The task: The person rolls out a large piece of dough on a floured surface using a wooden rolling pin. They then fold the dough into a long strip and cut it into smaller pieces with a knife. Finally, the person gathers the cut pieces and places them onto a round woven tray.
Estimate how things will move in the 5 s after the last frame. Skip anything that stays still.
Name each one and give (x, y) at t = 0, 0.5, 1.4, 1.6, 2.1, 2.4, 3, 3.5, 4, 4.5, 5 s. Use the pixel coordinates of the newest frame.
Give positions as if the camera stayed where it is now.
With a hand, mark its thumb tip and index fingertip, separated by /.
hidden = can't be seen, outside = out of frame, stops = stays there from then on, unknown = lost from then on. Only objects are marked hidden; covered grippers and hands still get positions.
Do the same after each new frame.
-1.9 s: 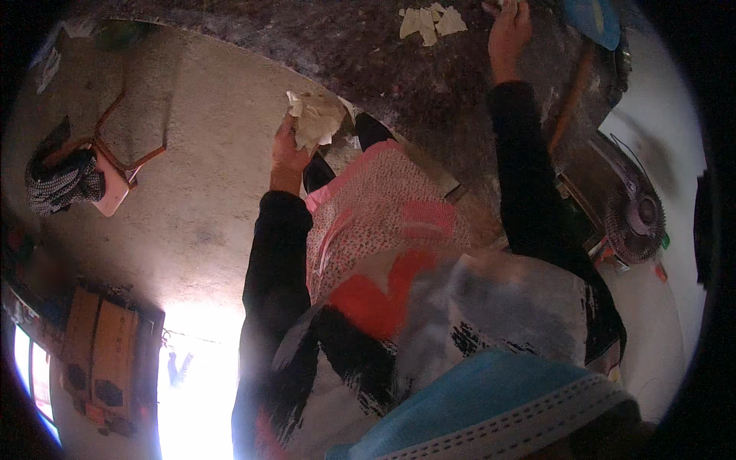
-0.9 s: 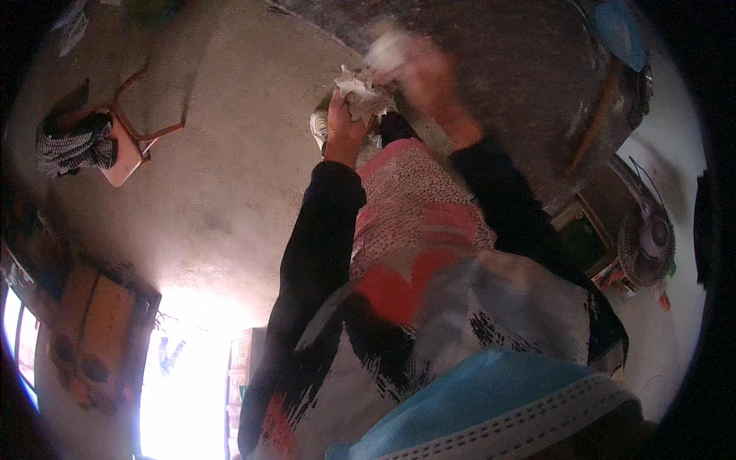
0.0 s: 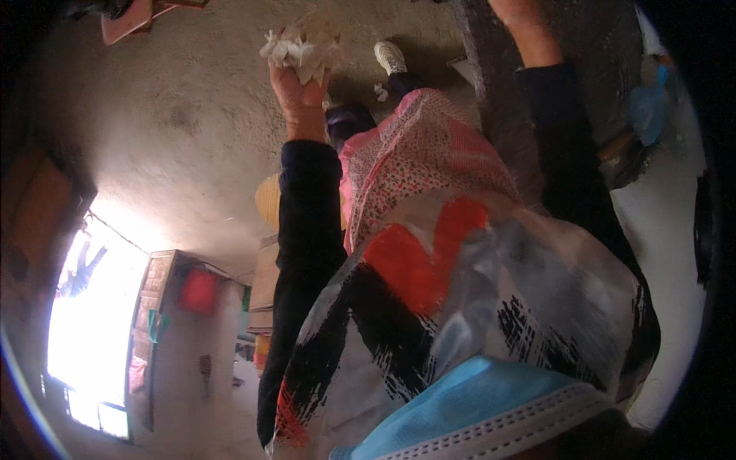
large bunch of cut dough pieces: (301, 52) (307, 113) (255, 219) (267, 234) (257, 254) (237, 273) (242, 295) (255, 306) (276, 325) (296, 328) (302, 335)
small bunch of cut dough pieces: hidden hidden outside (124, 103) (153, 196) (159, 210) (194, 277) (204, 274) (241, 307) (256, 313) (270, 321)
left hand: (272, 49)/(288, 29) (284, 116)/(295, 98) (258, 231)/(251, 222) (273, 247)/(263, 241) (263, 263)/(255, 259) (244, 281)/(237, 277) (248, 300)/(243, 298) (260, 310)/(257, 309) (279, 327)/(277, 326) (299, 330)/(297, 329) (305, 336)/(304, 336)
right hand: outside outside/(392, 3) outside (121, 109)/(127, 104) (148, 200)/(155, 196) (155, 213)/(159, 211) (195, 282)/(196, 279) (203, 278)/(204, 276) (241, 312)/(242, 310) (256, 316)/(257, 315) (269, 324)/(271, 323)

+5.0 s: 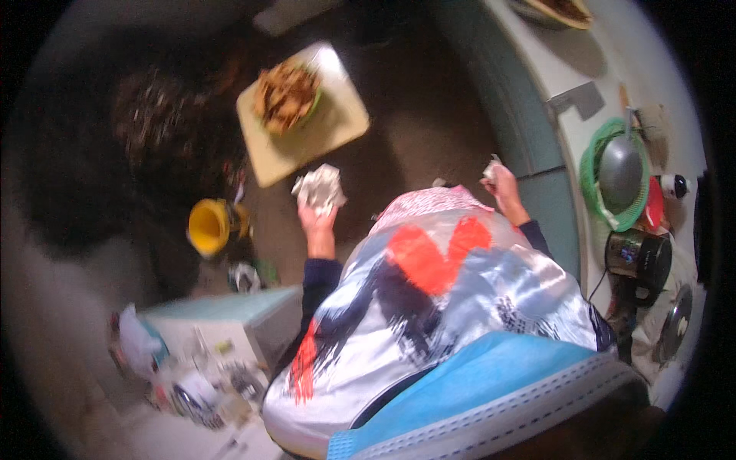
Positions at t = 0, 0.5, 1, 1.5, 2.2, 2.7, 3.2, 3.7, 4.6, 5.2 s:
large bunch of cut dough pieces: (320, 189) (310, 161) (283, 109) (257, 69) outside outside outside outside outside outside
small bunch of cut dough pieces: (491, 170) (480, 100) (467, 79) (385, 1) outside outside outside outside outside outside
left hand: (307, 187)/(315, 176) (289, 126)/(300, 112) (258, 109)/(271, 92) (231, 68)/(243, 50) outside outside outside outside outside outside
right hand: (497, 165)/(490, 167) (478, 68)/(470, 77) (476, 78)/(456, 83) (381, 18)/(375, 25) outside outside outside outside outside outside

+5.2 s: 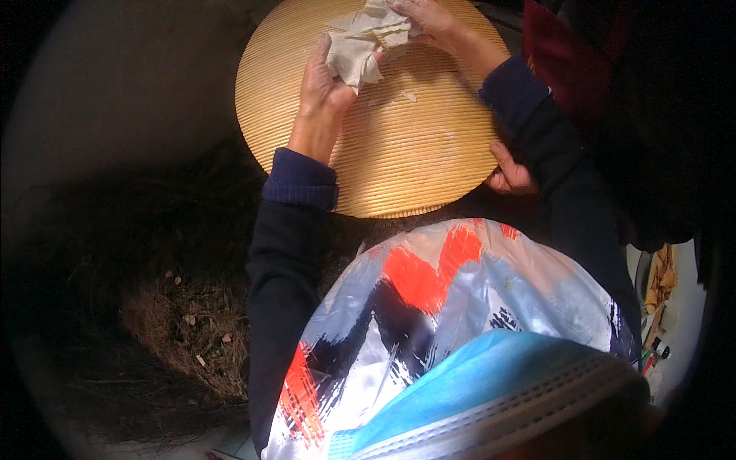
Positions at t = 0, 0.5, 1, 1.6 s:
large bunch of cut dough pieces: (357, 53) (351, 58) (369, 77) (368, 91)
small bunch of cut dough pieces: (389, 18) (389, 28) (396, 43) (396, 43)
left hand: (325, 38)/(350, 33) (341, 38)/(350, 36) (335, 50)/(350, 47) (318, 57)/(315, 54)
right hand: (385, 5)/(377, 9) (397, 27)/(393, 16) (370, 66)/(372, 53) (453, 34)/(415, 59)

